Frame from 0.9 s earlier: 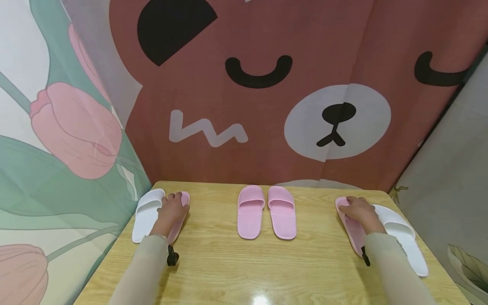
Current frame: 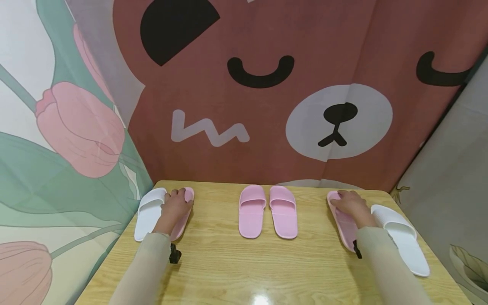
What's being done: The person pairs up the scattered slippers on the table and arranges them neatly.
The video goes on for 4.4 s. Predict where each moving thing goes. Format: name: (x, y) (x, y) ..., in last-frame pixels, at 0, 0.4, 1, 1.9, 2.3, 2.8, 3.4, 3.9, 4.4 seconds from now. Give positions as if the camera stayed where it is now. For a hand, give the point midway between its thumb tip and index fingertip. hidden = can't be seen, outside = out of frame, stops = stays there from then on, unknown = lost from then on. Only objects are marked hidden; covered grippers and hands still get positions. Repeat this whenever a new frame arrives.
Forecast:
pink slipper: (180, 214) (181, 214) (185, 212) (189, 210) (190, 210) stops
pink slipper: (345, 221) (340, 219) (334, 215) (322, 211) (314, 208) (305, 206) (297, 204) (292, 203) (283, 203)
left hand: (189, 196) (191, 195) (193, 193) (198, 190) (199, 190) stops
right hand: (339, 197) (334, 194) (328, 190) (316, 186) (308, 184) (298, 181) (291, 180) (284, 179) (275, 179)

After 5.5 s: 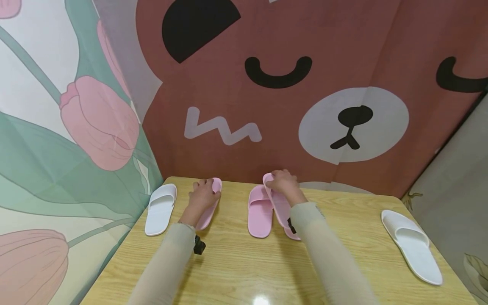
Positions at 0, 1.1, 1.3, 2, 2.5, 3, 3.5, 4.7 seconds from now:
pink slipper: (279, 202) (266, 201) (263, 201) (254, 202) (248, 202) (244, 204) (239, 205) (236, 208)
right hand: (271, 179) (259, 178) (257, 178) (247, 179) (242, 179) (238, 181) (234, 184) (230, 187)

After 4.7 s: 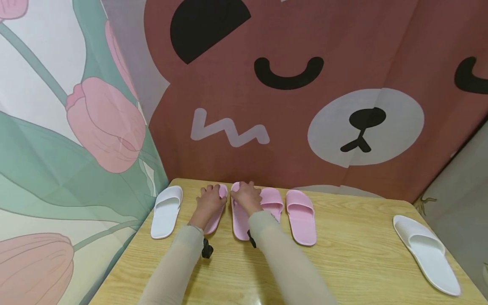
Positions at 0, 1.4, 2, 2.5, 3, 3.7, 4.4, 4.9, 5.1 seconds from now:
right hand: (237, 190) (235, 194) (235, 197) (235, 197) (237, 193) (238, 192) (243, 192) (248, 191) (249, 191)

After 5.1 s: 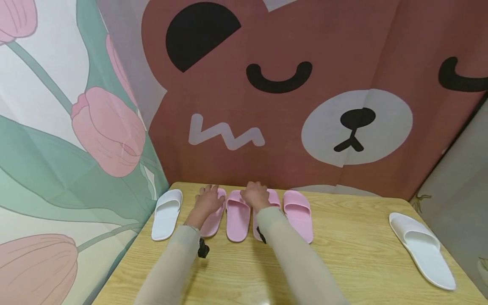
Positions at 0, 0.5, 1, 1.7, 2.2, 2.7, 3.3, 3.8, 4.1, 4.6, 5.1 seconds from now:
left hand: (223, 191) (220, 192) (218, 193) (215, 193) (212, 193) (206, 195) (201, 195) (198, 195) (194, 196) (189, 197) (186, 198)
right hand: (247, 192) (250, 192) (256, 190) (265, 188) (272, 187) (279, 186) (287, 185) (295, 186) (301, 188) (309, 188) (319, 190)

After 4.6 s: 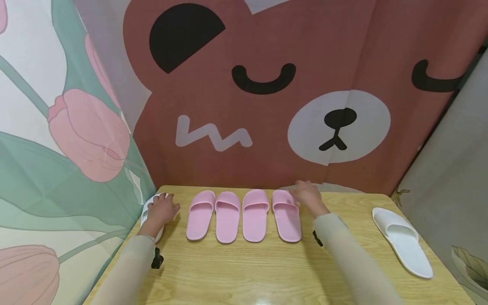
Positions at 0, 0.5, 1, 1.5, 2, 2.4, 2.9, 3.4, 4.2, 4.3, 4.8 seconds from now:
left hand: (176, 201) (174, 201) (172, 202) (170, 203) (167, 202) (167, 202) (165, 202) (165, 202) (168, 203) stops
right hand: (296, 187) (306, 189) (314, 190) (322, 192) (331, 196) (339, 197) (349, 200) (362, 203) (383, 213) stops

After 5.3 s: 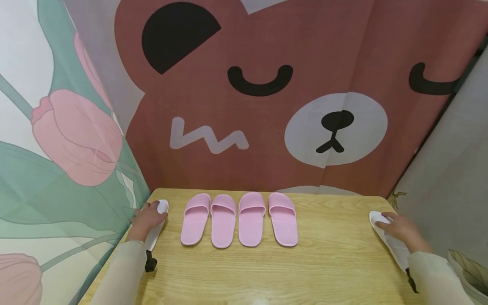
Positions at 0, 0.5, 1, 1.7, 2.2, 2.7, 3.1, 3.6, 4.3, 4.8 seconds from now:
white slipper: (151, 227) (150, 229) (151, 229) (152, 229) (155, 226) (157, 226) (160, 226) (164, 225) (171, 223) (175, 224)
white slipper: (396, 244) (396, 246) (396, 246) (395, 243) (391, 239) (390, 238) (389, 238) (386, 237) (382, 235) (380, 234)
left hand: (162, 209) (163, 210) (163, 211) (163, 209) (166, 206) (168, 205) (171, 204) (175, 202) (182, 200) (186, 199)
right hand: (382, 218) (382, 219) (383, 219) (384, 215) (382, 211) (381, 210) (380, 209) (377, 209) (373, 208) (369, 207)

